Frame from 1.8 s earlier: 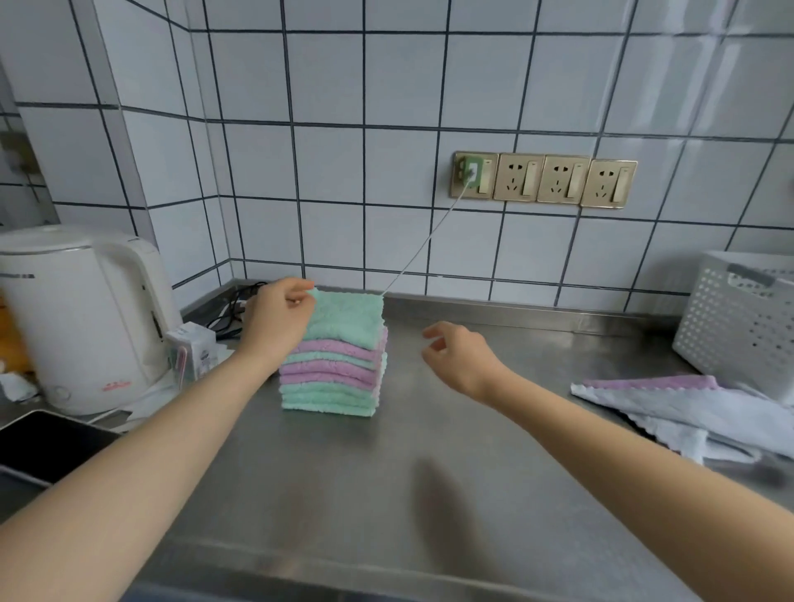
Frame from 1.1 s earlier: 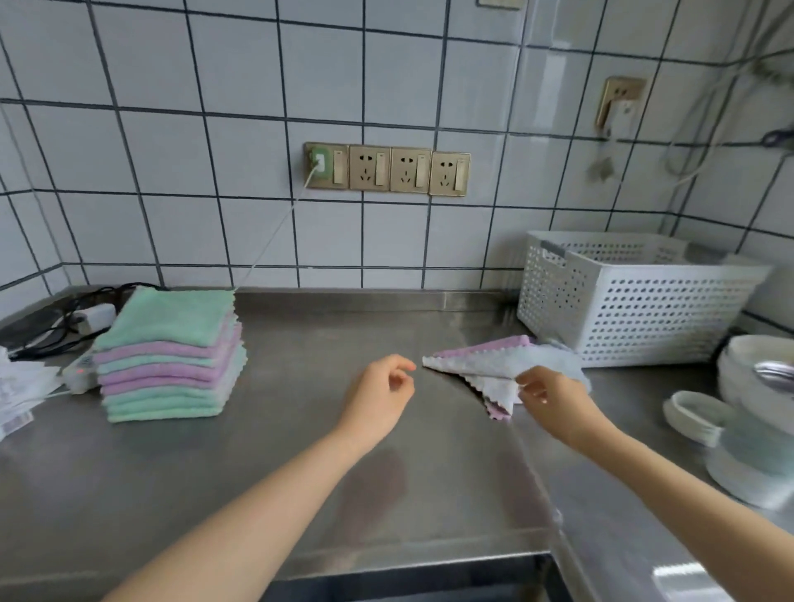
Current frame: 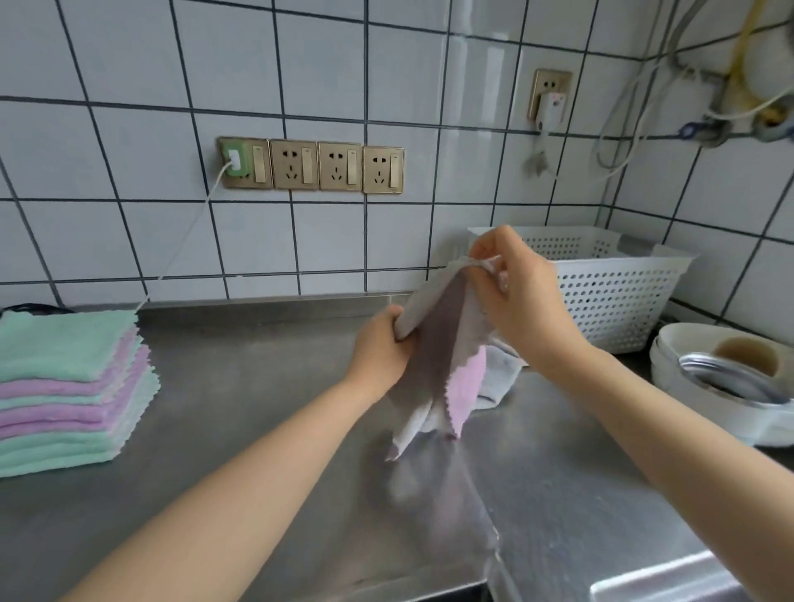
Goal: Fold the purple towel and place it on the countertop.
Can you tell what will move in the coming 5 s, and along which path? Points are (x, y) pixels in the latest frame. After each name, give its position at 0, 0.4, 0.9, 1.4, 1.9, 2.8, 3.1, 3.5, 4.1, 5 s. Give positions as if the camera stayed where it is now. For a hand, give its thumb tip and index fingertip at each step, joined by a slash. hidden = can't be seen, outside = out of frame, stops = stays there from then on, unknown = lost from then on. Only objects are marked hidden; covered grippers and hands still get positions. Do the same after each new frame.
purple and grey towel: (440, 354) (356, 414) (232, 418) (262, 518) (270, 494) (229, 472) (236, 466) (236, 464) (223, 505) (270, 439)
left hand: (412, 329)/(412, 328) (289, 398)/(277, 391) (21, 330)/(71, 300) (153, 414)/(148, 409) (183, 404)/(182, 379) (216, 587)/(261, 504) (228, 583)/(227, 569) (210, 524)/(228, 524) outside (163, 417)/(151, 436)
right hand: (475, 265)/(473, 256) (434, 352)/(480, 340) (410, 297)/(423, 279) (382, 383)/(385, 394) (366, 378)/(369, 381) (262, 571)/(271, 530) (285, 556)/(264, 528) (250, 557)/(267, 516) (351, 568)/(342, 548) (368, 395)/(362, 407)

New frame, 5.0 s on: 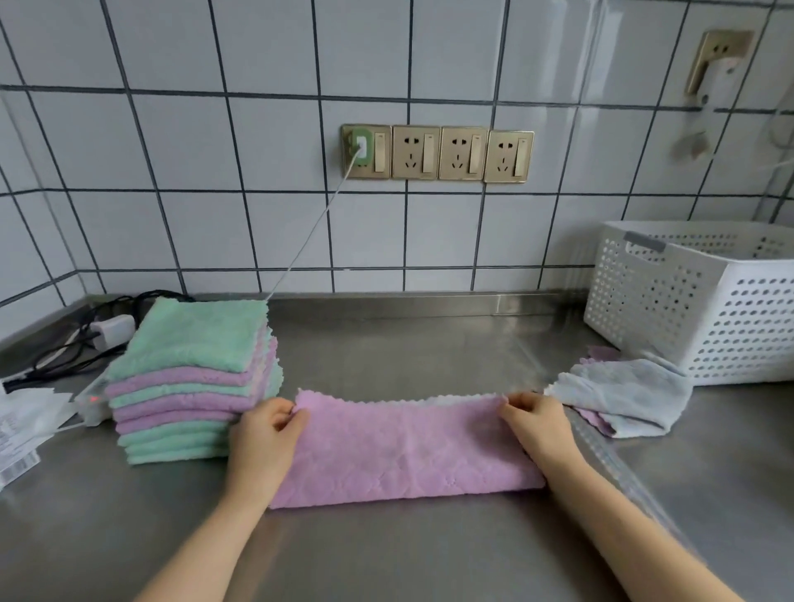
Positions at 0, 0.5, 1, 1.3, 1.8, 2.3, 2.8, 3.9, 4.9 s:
purple and grey towel: (407, 449) (402, 445) (406, 441) (399, 441) (397, 446) (395, 448) (437, 496) (430, 458) (429, 472)
left hand: (298, 415)/(290, 435) (295, 403)/(292, 391) (294, 417)/(291, 378) (402, 470)/(408, 426) (384, 484)/(382, 446) (430, 524)/(427, 462) (434, 529)/(463, 502) (390, 466)/(373, 462) (390, 482)/(376, 444)
right hand: (503, 408)/(498, 422) (489, 388)/(493, 401) (508, 382)/(503, 386) (437, 472)/(416, 431) (495, 497)/(478, 474) (516, 475)/(472, 466) (470, 522)/(440, 517) (477, 448)/(491, 477) (505, 464)/(467, 438)

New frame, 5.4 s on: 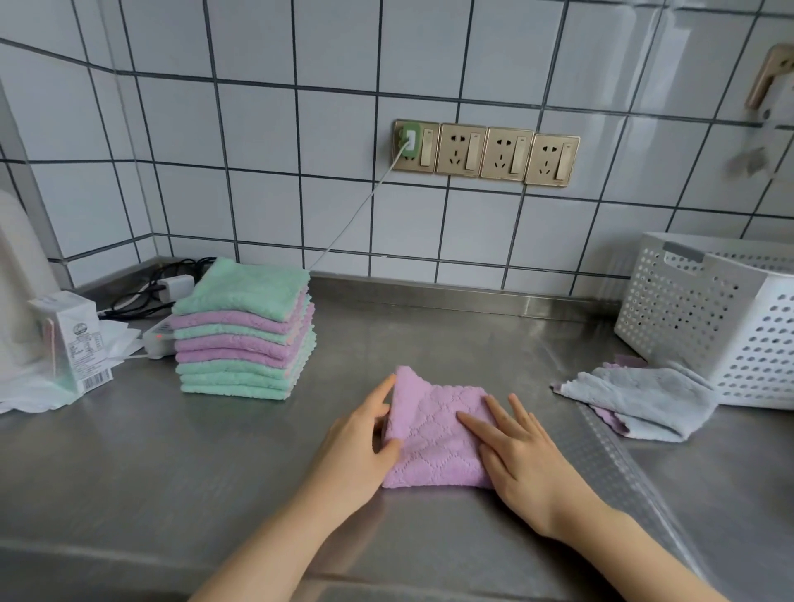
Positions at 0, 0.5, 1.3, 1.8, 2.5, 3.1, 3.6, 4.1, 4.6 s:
purple and grey towel: (437, 432) (427, 400) (242, 282) stops
purple and grey towel: (643, 400) (643, 400) (643, 400) (643, 400) (643, 400) (625, 396) (556, 431) (492, 353) (492, 372)
left hand: (399, 443)/(398, 374) (389, 406)/(381, 329) (209, 285)/(212, 273) (199, 274)/(212, 272) (500, 404)/(509, 391) (552, 430)/(557, 400) (546, 367)/(563, 359) (495, 254)/(514, 219) (456, 278)/(430, 215)
right hand: (491, 449)/(458, 407) (456, 413)/(445, 378) (278, 298)/(278, 272) (285, 290)/(292, 282) (628, 422)/(627, 410) (659, 418)/(655, 426) (635, 378)/(629, 368) (477, 397)/(516, 316) (604, 290)/(573, 274)

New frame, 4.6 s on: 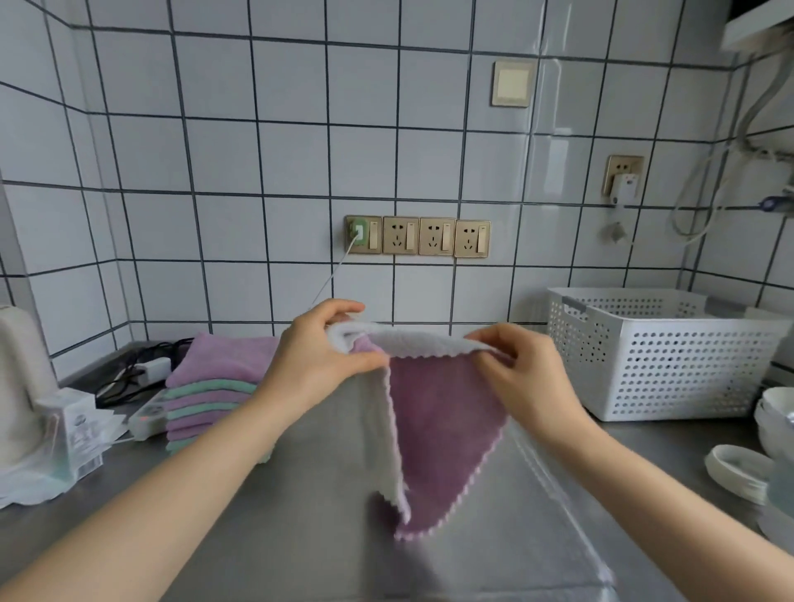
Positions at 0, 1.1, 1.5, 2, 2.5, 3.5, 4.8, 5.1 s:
purple and grey towel: (434, 416) (402, 334) (398, 463) (401, 497) (403, 506) (391, 492) (399, 521) (400, 542)
left hand: (388, 354)/(369, 312) (311, 291)/(334, 259) (286, 500)/(333, 478) (296, 562)/(302, 563) (309, 485)/(299, 496) (417, 563)/(411, 501) (378, 569)/(403, 546) (343, 583)/(383, 556)
right hand: (481, 354)/(461, 345) (518, 278)/(489, 261) (497, 516)/(463, 501) (533, 539)/(512, 540) (482, 460)/(499, 472) (438, 525)/(422, 521) (481, 536)/(453, 494) (465, 570)/(422, 554)

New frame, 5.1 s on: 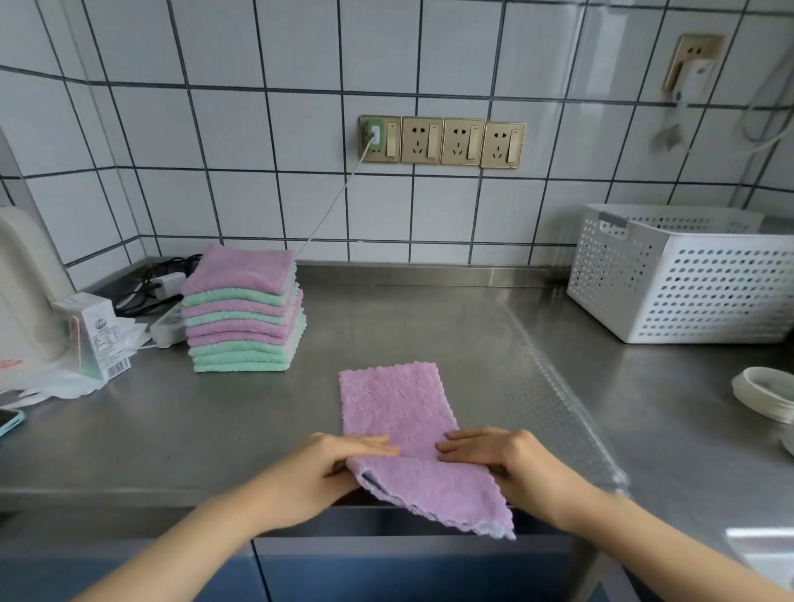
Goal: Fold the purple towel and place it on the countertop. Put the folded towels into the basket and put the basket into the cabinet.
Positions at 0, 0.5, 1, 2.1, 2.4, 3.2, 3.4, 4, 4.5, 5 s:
purple and grey towel: (416, 444) (397, 389) (392, 399) (386, 383) (315, 291) (245, 270) (243, 268) (256, 262) stops
left hand: (364, 473)/(403, 452) (360, 384)/(348, 400) (355, 400)/(348, 409) (357, 391)/(335, 350) (269, 295)/(257, 254) (201, 276)/(208, 254) (222, 275)/(216, 266) (304, 300)/(316, 282) (391, 311)/(398, 286) (566, 198)/(567, 187)
right hand: (482, 468)/(441, 453) (433, 383)/(452, 407) (443, 374)/(452, 393) (425, 378)/(437, 394) (355, 291)/(361, 291) (276, 268)/(289, 256) (273, 272)/(282, 249) (323, 293)/(320, 288) (456, 260)/(450, 256) (699, 149)/(689, 153)

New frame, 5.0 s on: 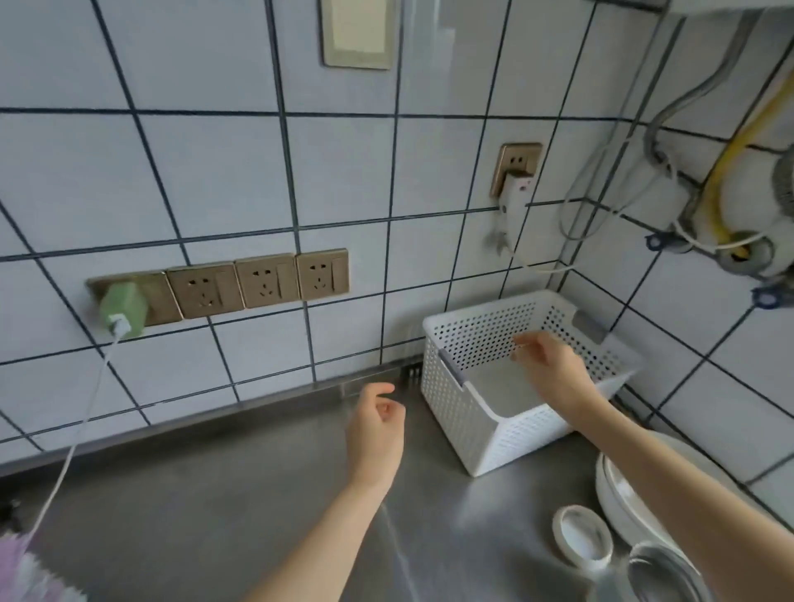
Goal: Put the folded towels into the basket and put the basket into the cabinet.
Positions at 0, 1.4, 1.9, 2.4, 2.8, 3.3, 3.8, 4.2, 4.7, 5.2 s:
purple and grey towel: (10, 561) (10, 561) (10, 561) (10, 561) (10, 561) (10, 561) outside outside outside outside
white perforated plastic basket: (519, 379) (511, 380) (434, 450) (384, 473) (392, 465) stops
stack of folded green and purple towels: (31, 577) (31, 577) (31, 577) (31, 577) (31, 577) (31, 577) outside outside outside outside
left hand: (395, 408)/(396, 391) (443, 372)/(439, 365) (330, 442)/(329, 433) (260, 474)/(262, 465) (198, 490)/(206, 465) outside outside outside outside outside
right hand: (520, 349)/(513, 339) (589, 324)/(589, 324) (522, 373)/(523, 380) (473, 389)/(478, 398) (430, 399)/(428, 374) (72, 548)/(91, 525) outside outside outside outside

